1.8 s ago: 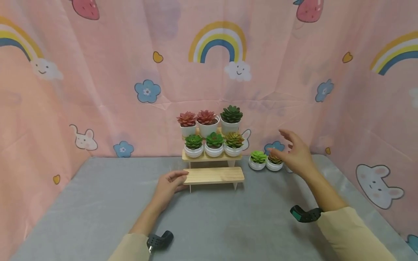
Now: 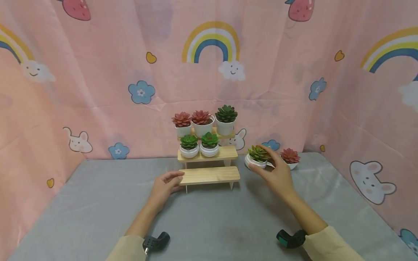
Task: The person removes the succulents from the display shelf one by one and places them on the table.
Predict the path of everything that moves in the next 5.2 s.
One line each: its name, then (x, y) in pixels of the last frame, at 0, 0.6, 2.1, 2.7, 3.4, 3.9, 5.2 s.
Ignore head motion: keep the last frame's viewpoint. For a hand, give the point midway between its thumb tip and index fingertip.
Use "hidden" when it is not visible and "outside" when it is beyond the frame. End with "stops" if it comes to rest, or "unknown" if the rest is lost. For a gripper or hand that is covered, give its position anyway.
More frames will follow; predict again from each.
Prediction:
yellow-green succulent in round white pot: (257, 158) (262, 172) stops
right hand: (259, 154) (265, 169) (265, 170) (264, 161) (226, 145) (214, 141) (218, 148)

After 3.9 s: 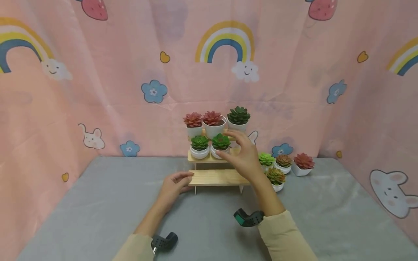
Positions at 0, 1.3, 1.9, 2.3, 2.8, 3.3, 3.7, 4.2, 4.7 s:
green succulent in round white pot: (221, 146) (225, 149) (267, 150) (290, 161) (301, 164) (300, 170) (296, 175) (295, 177) (295, 179)
right hand: (226, 142) (229, 150) (272, 152) (294, 162) (305, 163) (303, 170) (299, 174) (298, 178) (298, 178)

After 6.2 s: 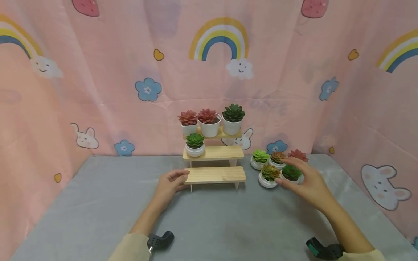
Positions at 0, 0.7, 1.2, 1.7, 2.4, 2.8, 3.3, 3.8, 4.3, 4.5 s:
green succulent in round white pot: (195, 145) (195, 145) (195, 145) (195, 144) (194, 146) (195, 147) (214, 152) (245, 156) (290, 153) (306, 153)
right hand: (283, 169) (234, 150) (204, 136) (198, 142) (195, 145) (196, 147) (213, 152) (246, 155) (293, 152) (307, 151)

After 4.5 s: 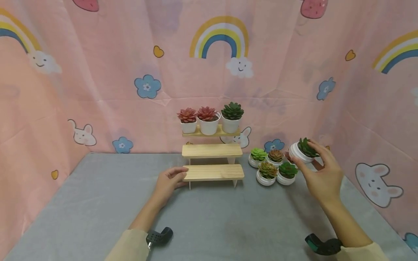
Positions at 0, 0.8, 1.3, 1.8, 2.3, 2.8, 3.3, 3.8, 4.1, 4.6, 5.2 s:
green succulent in round white pot: (303, 152) (318, 159) (314, 166) (309, 170) (308, 173) stops
right hand: (304, 150) (319, 156) (315, 163) (309, 168) stops

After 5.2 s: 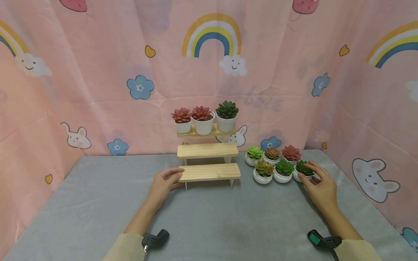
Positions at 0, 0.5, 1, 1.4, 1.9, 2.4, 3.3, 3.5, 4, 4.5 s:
right hand: (306, 168) (306, 168) (307, 167) (307, 167) (307, 166) (308, 163) (281, 130) (264, 121) (236, 113) (228, 113)

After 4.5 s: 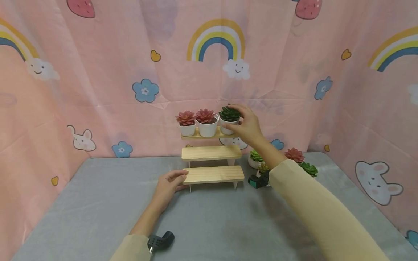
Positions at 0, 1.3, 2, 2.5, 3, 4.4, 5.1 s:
dark green succulent in tall white pot: (229, 120) (274, 156) (273, 182) (271, 188) stops
right hand: (231, 115) (280, 153) (279, 179) (275, 184) (276, 184) (277, 182) (280, 165)

